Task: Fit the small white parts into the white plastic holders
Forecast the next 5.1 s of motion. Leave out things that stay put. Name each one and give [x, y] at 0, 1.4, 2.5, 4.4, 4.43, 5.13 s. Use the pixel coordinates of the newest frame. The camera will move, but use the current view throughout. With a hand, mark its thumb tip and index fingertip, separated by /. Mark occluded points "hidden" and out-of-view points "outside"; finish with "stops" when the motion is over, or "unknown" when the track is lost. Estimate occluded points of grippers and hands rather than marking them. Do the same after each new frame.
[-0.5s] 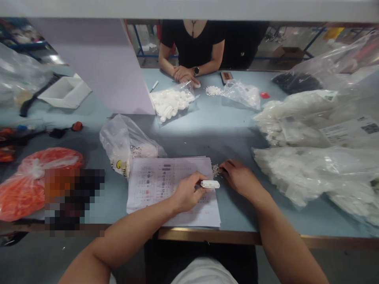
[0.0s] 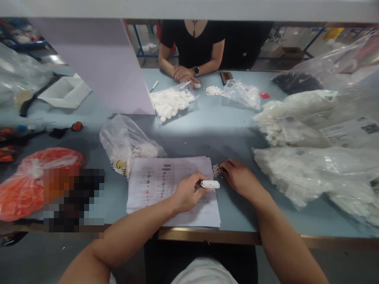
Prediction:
stack of printed paper sheets: [172, 189] [172, 189] [157, 213] [180, 74] stops
white oblong plastic holder: [210, 184] [215, 174] [211, 178] [216, 161] [214, 164] [195, 188]
left hand: [209, 188]/[207, 182] [204, 185]/[204, 184] [131, 244]/[126, 215] [169, 84]/[167, 79] [173, 92]/[170, 87] [190, 190]/[191, 179]
right hand: [223, 171]/[221, 170] [219, 179]/[216, 172] [217, 185]/[214, 179] [223, 168]/[221, 162] [220, 171]/[218, 165] [227, 166]/[221, 161]

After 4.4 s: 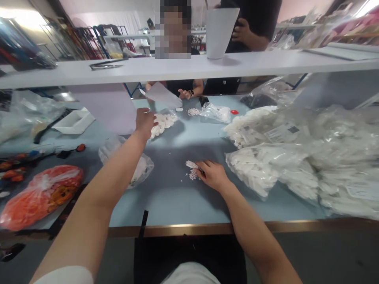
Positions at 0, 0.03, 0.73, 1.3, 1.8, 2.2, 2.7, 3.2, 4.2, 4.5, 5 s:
white oblong plastic holder: [192, 165] [190, 167] [176, 190] [170, 181] stops
white oblong plastic holder: hidden hidden hidden hidden hidden hidden [180, 173] [180, 172] [176, 172] [165, 164] [168, 166]
left hand: [153, 112]/[151, 109] [156, 118]/[154, 114] [173, 191]/[173, 182] [170, 171]/[170, 166] [172, 170]/[174, 166] [172, 172]/[174, 169] [179, 182]/[176, 170] [178, 180]/[173, 169] [176, 175]/[175, 170] [165, 165]/[164, 162] [168, 167]/[166, 164]
right hand: [197, 170]/[197, 166] [195, 173]/[194, 169] [198, 167]/[194, 164] [287, 150]/[281, 141] [257, 161]/[255, 156] [279, 155]/[273, 147] [188, 176]/[182, 171] [184, 178]/[184, 173] [191, 171]/[190, 167] [199, 173]/[197, 172] [203, 172]/[200, 171]

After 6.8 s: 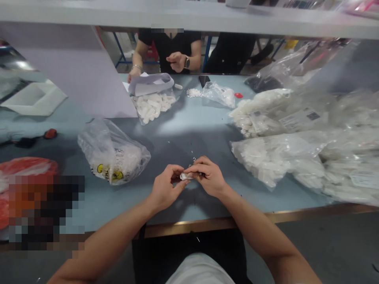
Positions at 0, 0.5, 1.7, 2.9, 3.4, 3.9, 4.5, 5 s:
white oblong plastic holder: [186, 176] [196, 190] [189, 182] [190, 176] [188, 173] [188, 177] [190, 182] [190, 181]
left hand: [187, 181]/[182, 172] [195, 196]/[191, 191] [189, 187]/[189, 183] [188, 182]/[183, 178] [187, 179]/[181, 175] [187, 182]/[184, 178] [186, 186]/[188, 184] [185, 183]/[187, 181]
right hand: [190, 172]/[184, 172] [197, 186]/[193, 188] [193, 179]/[191, 181] [214, 160]/[212, 160] [205, 162]/[200, 161] [190, 177]/[190, 176] [192, 183]/[194, 181] [190, 181]/[194, 177]

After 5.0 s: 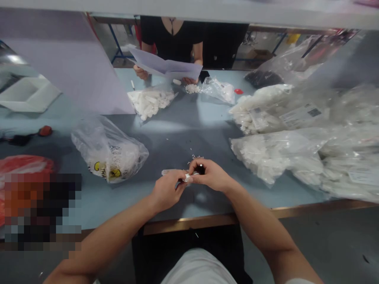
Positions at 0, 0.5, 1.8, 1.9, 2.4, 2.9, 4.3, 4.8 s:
white oblong plastic holder: [189, 178] [189, 174] [188, 173] [188, 173] [188, 174] [191, 178] [187, 170] [187, 171]
left hand: [183, 180]/[186, 179] [186, 181]/[182, 176] [188, 179]/[180, 173] [187, 178]/[181, 173] [187, 181]/[182, 177] [184, 181]/[186, 182] [185, 176]/[178, 172] [185, 176]/[178, 172]
right hand: [189, 179]/[192, 175] [210, 159]/[210, 159] [196, 169]/[194, 167] [193, 172]/[193, 170] [193, 176]/[195, 176] [193, 180]/[197, 176] [200, 163]/[196, 163] [197, 164]/[195, 163]

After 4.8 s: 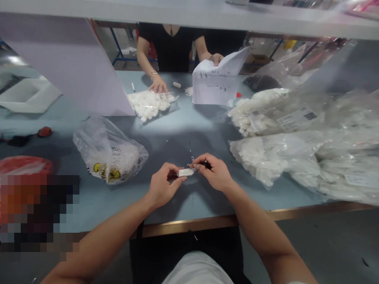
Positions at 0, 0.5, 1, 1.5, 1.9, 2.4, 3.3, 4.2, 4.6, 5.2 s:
right hand: [197, 165]/[194, 164] [190, 170]/[190, 169] [190, 176]/[191, 174] [189, 173]/[190, 171] [209, 159]/[206, 159] [208, 162]/[207, 162] [191, 169]/[189, 168] [209, 152]/[208, 151] [209, 150]/[208, 150] [195, 167]/[192, 165]

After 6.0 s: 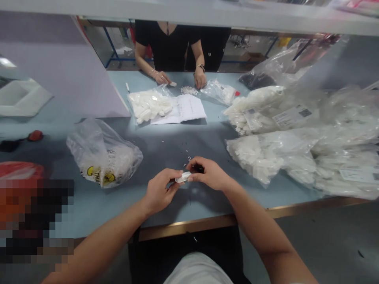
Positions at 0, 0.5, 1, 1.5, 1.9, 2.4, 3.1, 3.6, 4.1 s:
white oblong plastic holder: [184, 177] [179, 170] [178, 169] [180, 171] [180, 172] [181, 173] [178, 171] stops
left hand: [180, 181]/[181, 177] [177, 176]/[174, 169] [178, 174]/[173, 168] [178, 175]/[175, 169] [179, 177]/[177, 171] [178, 179]/[177, 173] [177, 176]/[174, 170] stops
right hand: [188, 178]/[188, 171] [201, 159]/[200, 155] [200, 158]/[199, 160] [191, 165]/[189, 167] [189, 169]/[187, 171] [190, 170]/[186, 168] [200, 169]/[201, 168] [198, 164]/[199, 164] [189, 169]/[189, 167]

